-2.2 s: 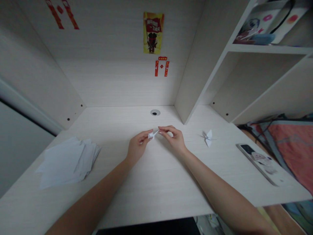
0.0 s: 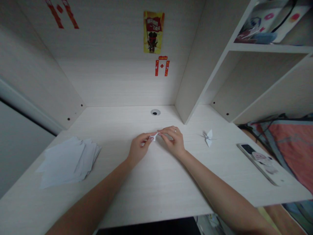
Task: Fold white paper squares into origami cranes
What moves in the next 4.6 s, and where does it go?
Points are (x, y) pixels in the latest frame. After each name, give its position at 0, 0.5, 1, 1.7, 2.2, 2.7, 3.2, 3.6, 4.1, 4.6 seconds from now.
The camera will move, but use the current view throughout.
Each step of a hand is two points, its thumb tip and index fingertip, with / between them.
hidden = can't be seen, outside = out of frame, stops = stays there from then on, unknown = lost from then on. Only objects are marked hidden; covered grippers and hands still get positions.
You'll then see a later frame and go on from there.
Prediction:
left hand: (153, 138)/(156, 134) (154, 140)/(157, 134) (147, 138)/(153, 131) (148, 138)/(155, 132) (151, 138)/(157, 134) (150, 138)/(157, 133) (149, 139)/(152, 127) (149, 138)/(145, 123) (152, 139)/(150, 127) (150, 136)/(145, 126)

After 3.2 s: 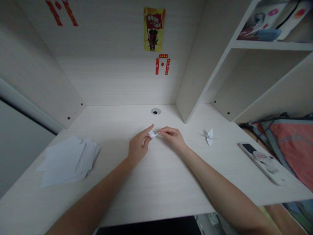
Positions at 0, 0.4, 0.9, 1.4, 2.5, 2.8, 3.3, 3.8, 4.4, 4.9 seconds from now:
white origami crane: (152, 134) (152, 134) (153, 135) (150, 133) (150, 134) (150, 132) (176, 123) (207, 125) (207, 129) (208, 134)
left hand: (149, 138)/(152, 126) (150, 137)/(146, 122) (152, 138)/(151, 126) (151, 135)/(146, 125) (150, 136)/(149, 130) (152, 136)/(148, 128) (154, 137)/(149, 128) (153, 138)/(152, 130) (154, 138)/(152, 130) (153, 138)/(154, 133)
right hand: (160, 134)/(159, 133) (160, 133)/(159, 133) (160, 132)/(160, 133) (158, 134)/(156, 133) (155, 137)/(154, 137) (155, 136)/(157, 130) (181, 125)/(180, 121) (212, 127)/(211, 121) (212, 131)/(209, 124) (210, 127)/(208, 120)

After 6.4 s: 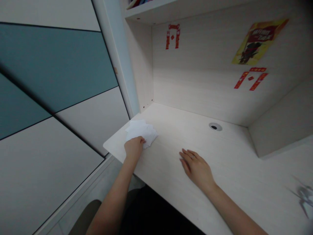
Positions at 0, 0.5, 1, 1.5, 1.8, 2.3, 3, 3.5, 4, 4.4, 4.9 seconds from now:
white paper square: (137, 134) (155, 128) (196, 132) (202, 136) (205, 138) (205, 136) (203, 140) stops
left hand: (144, 140)/(143, 140) (155, 126)/(155, 126) (187, 131)/(183, 126) (198, 140)/(197, 133) (196, 143)/(199, 137) (195, 138)/(196, 138) (200, 142)/(197, 133) (200, 141)/(200, 136) (197, 139)/(196, 135) stops
right hand: (183, 160)/(180, 153) (187, 156)/(189, 141) (202, 148)/(207, 135) (217, 147)/(215, 143) (223, 149)/(220, 145) (219, 149)/(217, 145) (218, 147)/(218, 148) (215, 148)/(216, 150) (214, 148)/(216, 150) (215, 148)/(218, 148) (216, 148)/(219, 145)

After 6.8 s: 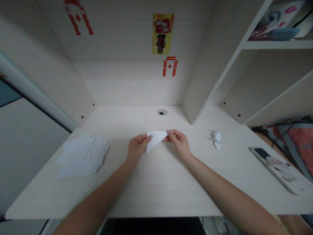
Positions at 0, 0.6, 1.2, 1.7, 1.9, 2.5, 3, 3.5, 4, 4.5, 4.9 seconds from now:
white paper square: (155, 139) (157, 142) (161, 143) (160, 141) (159, 141) (159, 139) (158, 137) (156, 135) (153, 133) (152, 133) (150, 132)
left hand: (153, 137)/(154, 136) (154, 139)/(155, 139) (157, 141)/(157, 146) (157, 140)/(156, 145) (156, 139)/(155, 145) (155, 138)/(154, 145) (154, 138)/(156, 141) (152, 136)/(154, 139) (149, 135)/(151, 139) (147, 134)/(149, 139) (146, 133)/(148, 137)
right hand: (168, 132)/(167, 136) (162, 138)/(160, 138) (163, 137)/(161, 139) (162, 137)/(162, 143) (163, 135)/(162, 142) (162, 136)/(160, 142) (161, 137)/(161, 144) (160, 138)/(162, 147) (157, 142)/(158, 149) (157, 145)/(156, 147) (157, 144)/(155, 146)

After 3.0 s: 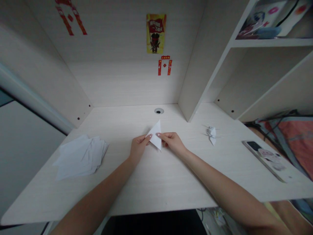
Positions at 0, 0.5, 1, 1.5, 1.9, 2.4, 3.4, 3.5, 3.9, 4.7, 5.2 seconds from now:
white paper square: (156, 135) (154, 133) (151, 132) (149, 131) (147, 130) (144, 129) (153, 134) (154, 134) (155, 134) stops
left hand: (152, 136)/(153, 139) (149, 134)/(152, 137) (146, 133)/(148, 137) (145, 133)/(147, 138) (143, 132)/(145, 135) (141, 131)/(144, 133) (152, 140)/(154, 138) (152, 140)/(154, 139) (151, 139)/(152, 139) (153, 140)/(154, 134) (150, 139)/(153, 136)
right hand: (158, 135)/(158, 142) (157, 136)/(159, 145) (155, 140)/(155, 147) (155, 143)/(154, 145) (155, 142)/(153, 144) (158, 144)/(151, 137) (160, 140)/(155, 137) (160, 140)/(155, 138) (165, 135)/(160, 134) stops

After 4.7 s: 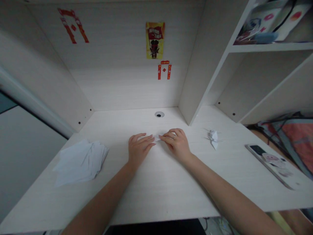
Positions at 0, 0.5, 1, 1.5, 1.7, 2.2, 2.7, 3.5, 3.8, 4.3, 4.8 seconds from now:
white paper square: (156, 138) (157, 137) (154, 131) (157, 136) (157, 136) (157, 138) (155, 138) (152, 137) (153, 137) (154, 134) (155, 137)
left hand: (154, 144)/(155, 138) (150, 143)/(154, 141) (148, 137)/(148, 135) (154, 142)/(153, 135) (156, 144)/(153, 133) (158, 147)/(154, 134) (149, 140)/(150, 134) (148, 138)/(147, 133) (147, 137)/(149, 135) (146, 136)/(149, 137) (150, 138)/(152, 135)
right hand: (164, 140)/(159, 137) (165, 139)/(161, 137) (171, 129)/(168, 126) (162, 136)/(160, 137) (163, 136)/(162, 131) (164, 135)/(160, 131) (162, 138)/(159, 132) (161, 144)/(159, 138) (163, 142)/(160, 139) (164, 139)/(163, 138) (163, 137)/(162, 137)

